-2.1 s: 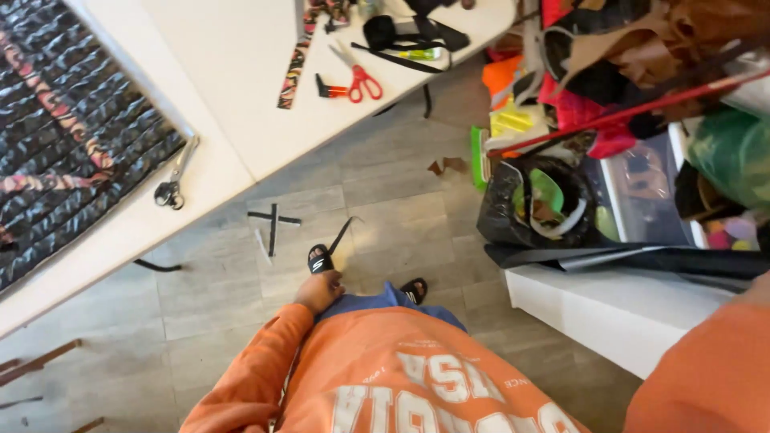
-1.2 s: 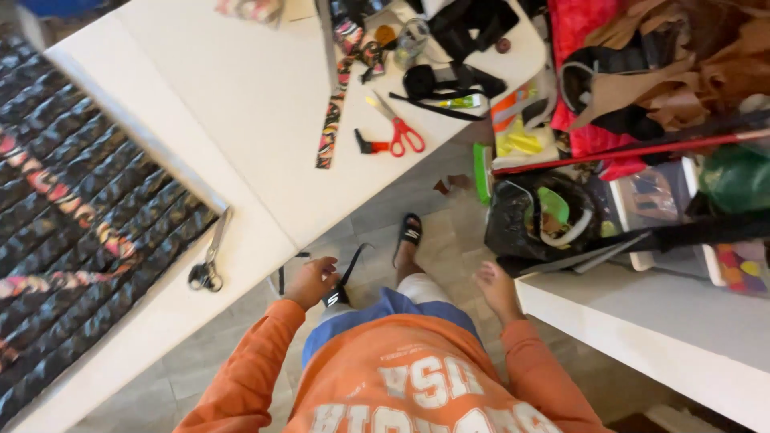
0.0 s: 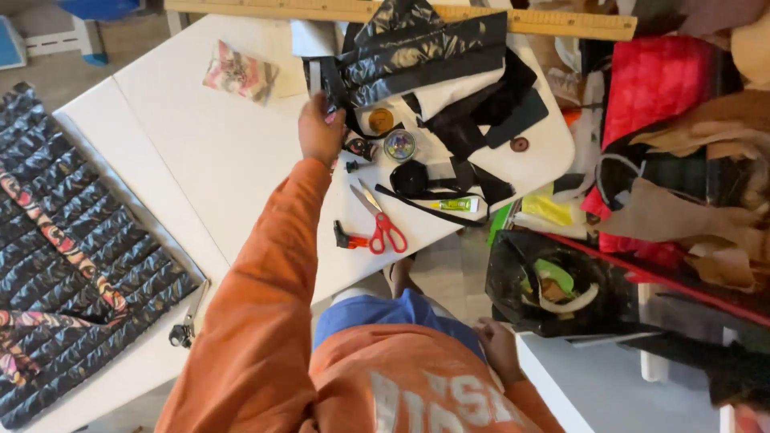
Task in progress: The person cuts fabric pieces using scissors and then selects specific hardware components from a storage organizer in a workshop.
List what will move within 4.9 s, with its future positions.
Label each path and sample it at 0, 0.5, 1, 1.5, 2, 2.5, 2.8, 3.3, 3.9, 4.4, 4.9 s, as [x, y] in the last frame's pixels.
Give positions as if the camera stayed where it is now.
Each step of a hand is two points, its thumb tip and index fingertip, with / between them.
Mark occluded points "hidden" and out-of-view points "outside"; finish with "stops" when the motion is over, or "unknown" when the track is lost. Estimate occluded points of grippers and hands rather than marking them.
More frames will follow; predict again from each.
short black zipper strip: [331, 87] [286, 58] [227, 136] [258, 274] [145, 352] [176, 327] [175, 327] [203, 215] [252, 144] stops
left hand: [341, 110]/[327, 94] [241, 27]/outside [194, 239]/[152, 199] [122, 321]/[94, 315] [24, 430]/[9, 431] [62, 409]/[50, 423] [66, 399]/[62, 402] [80, 281]/[72, 279] [191, 322]/[176, 313] unknown
right hand: [477, 327]/[477, 324] [494, 294]/[498, 286] [395, 273]/[395, 232] [333, 309]/[339, 318] [221, 298]/[223, 302] [199, 281]/[204, 282] [219, 275]/[223, 272] [299, 227]/[310, 214] [419, 306]/[424, 299] [504, 289]/[511, 278] [687, 250]/[683, 238]

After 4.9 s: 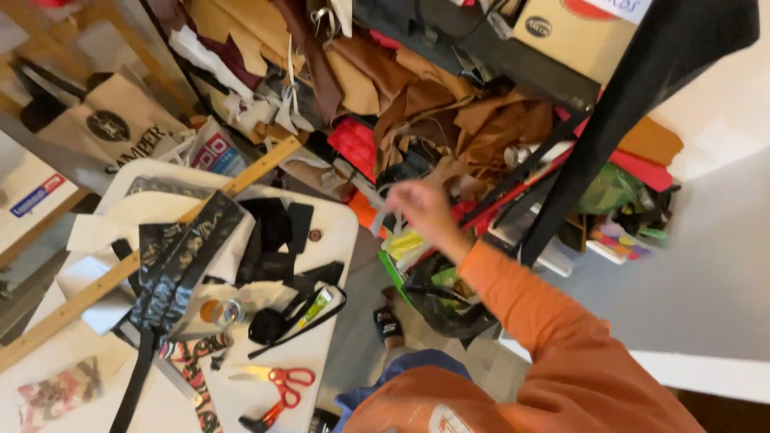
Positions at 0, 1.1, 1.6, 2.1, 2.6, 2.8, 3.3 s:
large metal tailor's scissors: hidden [578, 171] [567, 209] [550, 230] [541, 213] [503, 229] [469, 207]
left hand: [273, 428]/[274, 409] [585, 180]/[577, 200] [620, 160]/[608, 195] [605, 165]/[617, 189] [511, 12]/outside outside [532, 1]/[510, 34]
right hand: [394, 195]/[388, 191] [559, 201]/[522, 194] [531, 231]/[530, 221] [585, 307]/[604, 303] [555, 235]/[520, 247] [513, 252]/[483, 250] [463, 243]/[453, 228]

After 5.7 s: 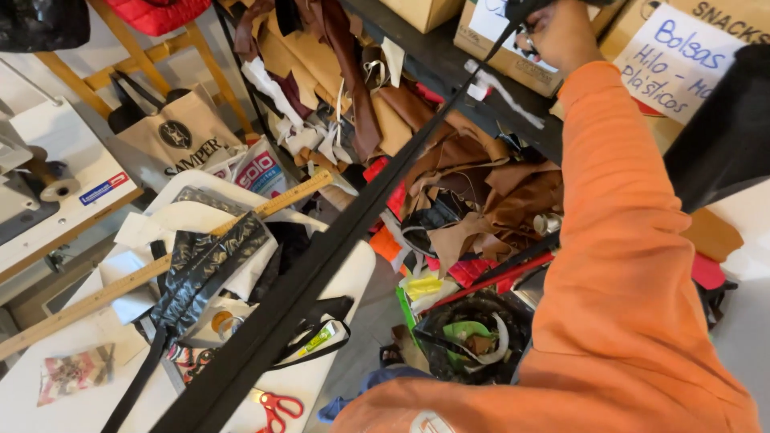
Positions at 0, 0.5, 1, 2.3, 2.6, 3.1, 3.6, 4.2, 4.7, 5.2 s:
large metal tailor's scissors: [525, 38] [526, 44] [520, 126] [542, 236] [518, 210] [470, 123] [460, 114] [446, 99] [378, 217] [230, 418]
long black zipper strip: hidden hidden hidden [459, 152] [456, 166] [416, 187] [387, 216] [394, 245] outside outside
right hand: [514, 41]/[523, 22] [518, 49]/[518, 40] [517, 150]/[524, 148] [530, 279]/[530, 254] [515, 246]/[511, 227] [478, 163]/[478, 149] [467, 151]/[469, 138] [450, 137]/[459, 125] [396, 243]/[388, 230] [253, 429]/[235, 405]

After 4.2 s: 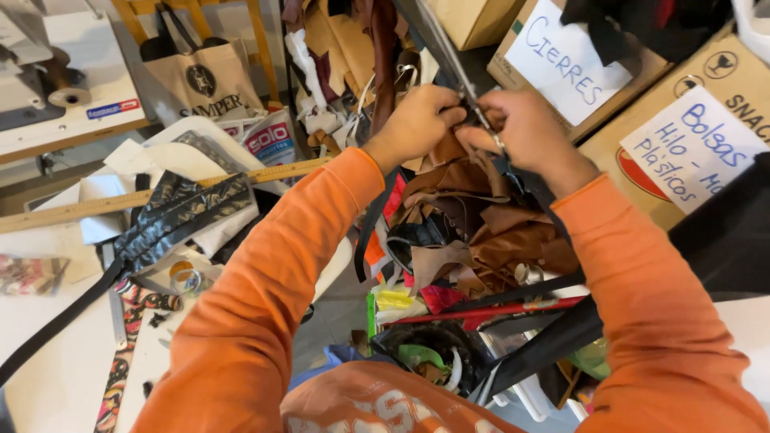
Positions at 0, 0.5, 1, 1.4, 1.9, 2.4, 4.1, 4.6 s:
large metal tailor's scissors: [470, 99] [374, 202] [171, 351] [157, 372] [132, 394] stops
long black zipper strip: [374, 216] [174, 381] outside hidden outside outside outside outside
left hand: [461, 113]/[442, 125] outside unknown
right hand: [463, 136]/[475, 128] [385, 232]/[380, 217] [191, 368]/[182, 340] [186, 373]/[181, 369] outside outside outside outside

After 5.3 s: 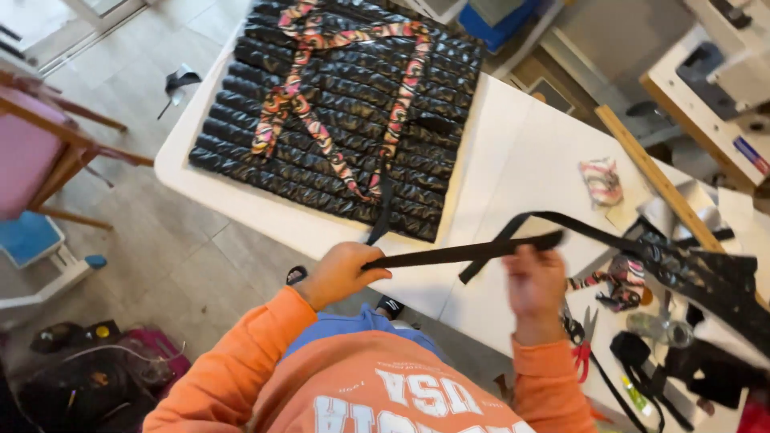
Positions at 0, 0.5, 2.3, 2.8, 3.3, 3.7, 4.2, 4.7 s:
long black zipper strip: [415, 257] [322, 206] outside outside [394, 30] [384, 72] hidden hidden
left hand: [389, 275]/[381, 266] [108, 248]/[113, 234] unknown
right hand: [520, 245]/[528, 247] [502, 195]/[498, 213] outside outside outside/[365, 12] [360, 51]/[354, 65] outside outside

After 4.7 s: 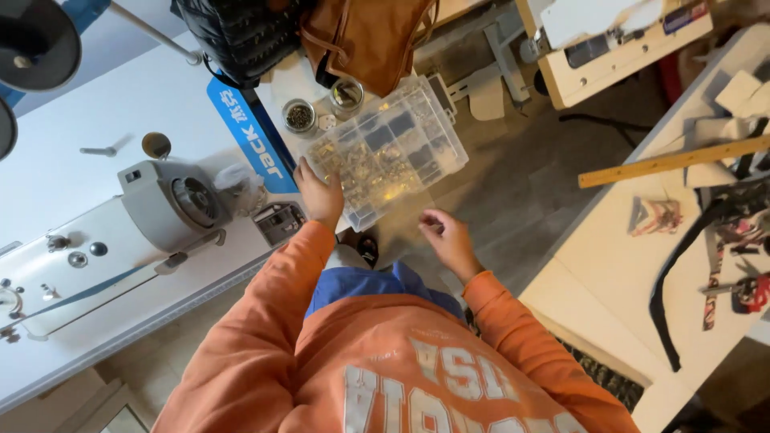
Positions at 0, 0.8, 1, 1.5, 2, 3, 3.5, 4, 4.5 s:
clear plastic hardware organizer with hinged lid: [385, 154] [386, 173] [384, 173] [398, 176] [387, 159] [390, 163] [392, 165] [391, 166] [378, 159]
left hand: [333, 168]/[301, 156] [337, 184]/[310, 184] [336, 179]/[305, 166] [355, 166]/[342, 147] [369, 175]/[351, 147] [389, 231]/[368, 224] [380, 224]/[364, 222] [384, 238]/[368, 237] [385, 250]/[379, 256]
right hand: [419, 222]/[423, 211] [446, 153]/[456, 138] [450, 146]/[459, 130] [410, 122]/[405, 108] [432, 123]/[427, 112] [449, 171]/[443, 170] [467, 170]/[461, 167] [467, 170]/[461, 167] [420, 195]/[421, 196]

